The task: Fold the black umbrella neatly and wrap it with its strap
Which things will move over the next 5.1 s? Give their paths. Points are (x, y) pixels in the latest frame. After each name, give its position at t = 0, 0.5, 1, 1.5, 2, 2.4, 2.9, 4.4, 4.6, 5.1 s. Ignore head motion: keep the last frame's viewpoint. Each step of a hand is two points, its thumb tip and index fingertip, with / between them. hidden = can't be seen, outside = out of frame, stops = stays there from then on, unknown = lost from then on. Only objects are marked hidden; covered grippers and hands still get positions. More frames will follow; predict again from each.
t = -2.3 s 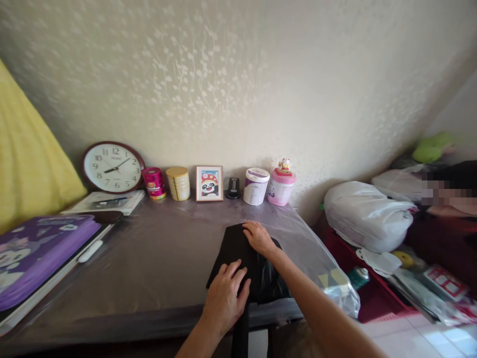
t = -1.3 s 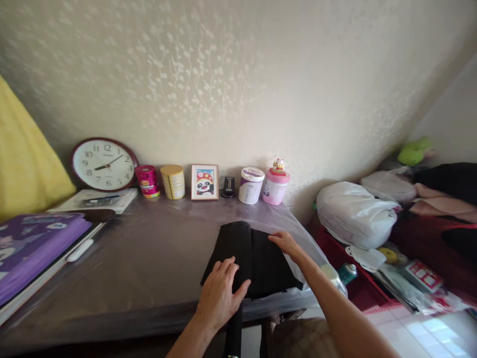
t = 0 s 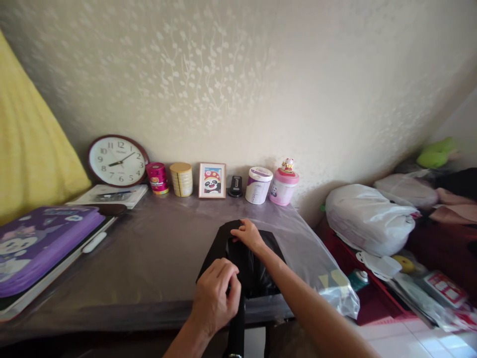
black folding umbrella: (241, 261) (239, 255) (239, 253) (240, 252) (238, 252) (240, 253) (243, 256) (238, 259) (238, 260) (236, 256)
left hand: (233, 275)/(241, 277) (249, 282)/(252, 264) (250, 282)/(252, 265) (251, 283)/(254, 267) (252, 283)/(253, 265) (251, 284)/(250, 264) (249, 280)/(248, 265) (241, 279)/(242, 274) (239, 276)/(238, 279) (245, 278)/(244, 265)
right hand: (233, 232)/(237, 221) (233, 236)/(230, 233) (238, 230)/(235, 225) (246, 220)/(241, 217) (241, 221)/(237, 222) (258, 224)/(252, 221) (272, 232)/(271, 236) (243, 233)/(239, 232) (239, 244)/(234, 242) (237, 242)/(232, 241)

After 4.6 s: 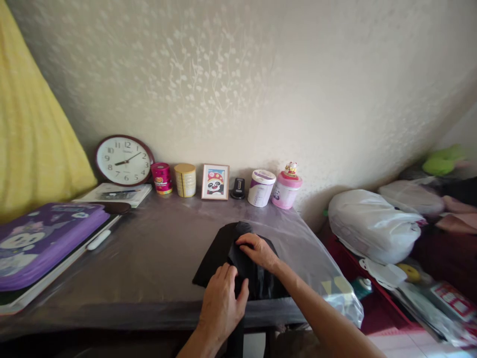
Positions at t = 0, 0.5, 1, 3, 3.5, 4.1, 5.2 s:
black folding umbrella: (240, 263) (238, 258) (242, 262) (258, 269) (256, 268) (255, 268) (256, 275)
left hand: (241, 279)/(240, 282) (247, 281)/(247, 268) (246, 295)/(241, 264) (248, 302)/(239, 265) (248, 306)/(238, 268) (249, 308)/(238, 270) (253, 287)/(251, 274)

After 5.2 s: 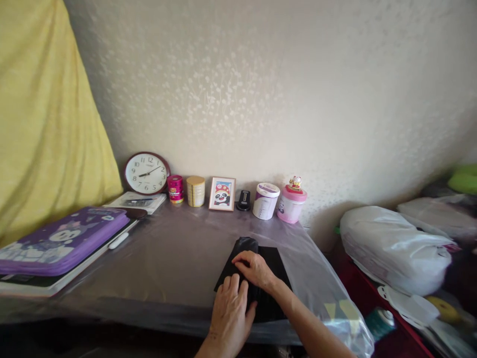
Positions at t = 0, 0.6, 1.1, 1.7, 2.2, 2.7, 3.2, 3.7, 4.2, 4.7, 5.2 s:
black folding umbrella: (253, 286) (250, 282) (251, 280) (251, 280) (246, 279) (245, 281) (250, 292) (247, 278) stops
left hand: (248, 298)/(248, 285) (242, 289)/(244, 286) (240, 287)/(242, 286) (239, 286)/(243, 286) (237, 287)/(244, 286) (226, 283)/(232, 284) (240, 289)/(242, 296) (239, 292)/(241, 293) (240, 293)/(242, 282) (240, 292)/(241, 285) (239, 292)/(241, 286)
right hand: (237, 263)/(232, 264) (239, 252)/(233, 252) (281, 248)/(279, 250) (270, 260)/(269, 259) (246, 249)/(246, 249) (238, 255)/(236, 250) (236, 275)/(229, 272) (247, 248)/(238, 245) (273, 245)/(268, 241) (276, 253)/(274, 256) (264, 261)/(262, 256)

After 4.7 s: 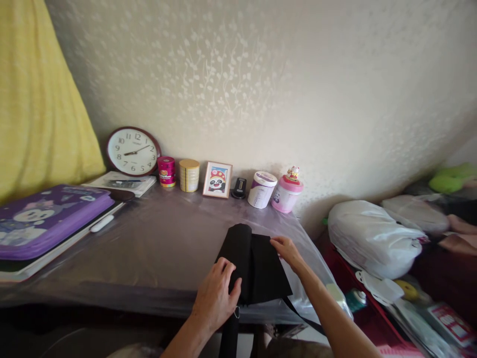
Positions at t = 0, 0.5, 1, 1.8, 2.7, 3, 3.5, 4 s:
black folding umbrella: (244, 266) (243, 265) (241, 265) (242, 272) (239, 266) (236, 274) (243, 281) (243, 265)
left hand: (236, 278)/(237, 271) (236, 277)/(237, 272) (233, 277)/(237, 272) (229, 281)/(236, 250) (227, 280)/(228, 263) (224, 274)/(226, 266) (234, 274)/(235, 275) (235, 276)/(240, 265)
right hand: (271, 241)/(268, 243) (260, 249)/(258, 243) (242, 241)/(242, 238) (230, 246)/(234, 233) (241, 234)/(236, 227) (230, 256)/(226, 252) (223, 257)/(218, 259) (269, 239)/(265, 237)

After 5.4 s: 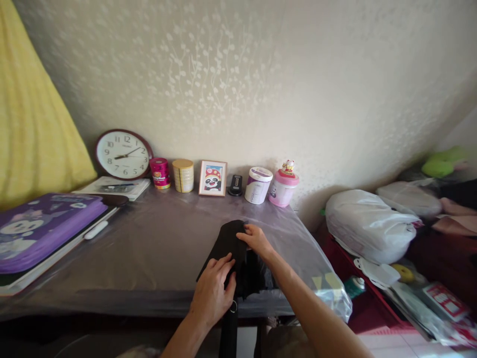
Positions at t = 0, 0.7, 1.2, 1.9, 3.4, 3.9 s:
black folding umbrella: (237, 260) (235, 262) (242, 269) (235, 255) stops
left hand: (232, 272)/(237, 262) (227, 272)/(232, 270) (234, 270)/(240, 265) (235, 273)/(239, 276) (238, 280)/(238, 264) (233, 278)/(235, 265)
right hand: (237, 235)/(238, 230) (227, 239)/(230, 230) (227, 248)/(221, 243) (243, 226)/(236, 218) (254, 245)/(254, 243) (242, 237)/(241, 234)

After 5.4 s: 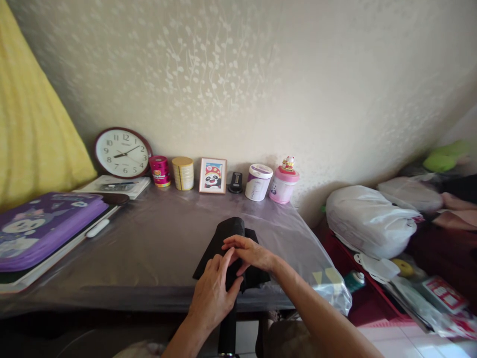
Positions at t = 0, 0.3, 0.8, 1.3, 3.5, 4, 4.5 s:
black folding umbrella: (233, 265) (231, 262) (232, 255) (234, 256) (229, 259) (233, 250) (238, 241)
left hand: (236, 276)/(234, 250) (234, 272)/(231, 266) (234, 272)/(230, 270) (239, 278)/(232, 271) (230, 300)/(224, 297) unknown
right hand: (231, 254)/(224, 243) (230, 253)/(224, 245) (244, 226)/(233, 222) (261, 228)/(253, 224) (226, 246)/(242, 236) unknown

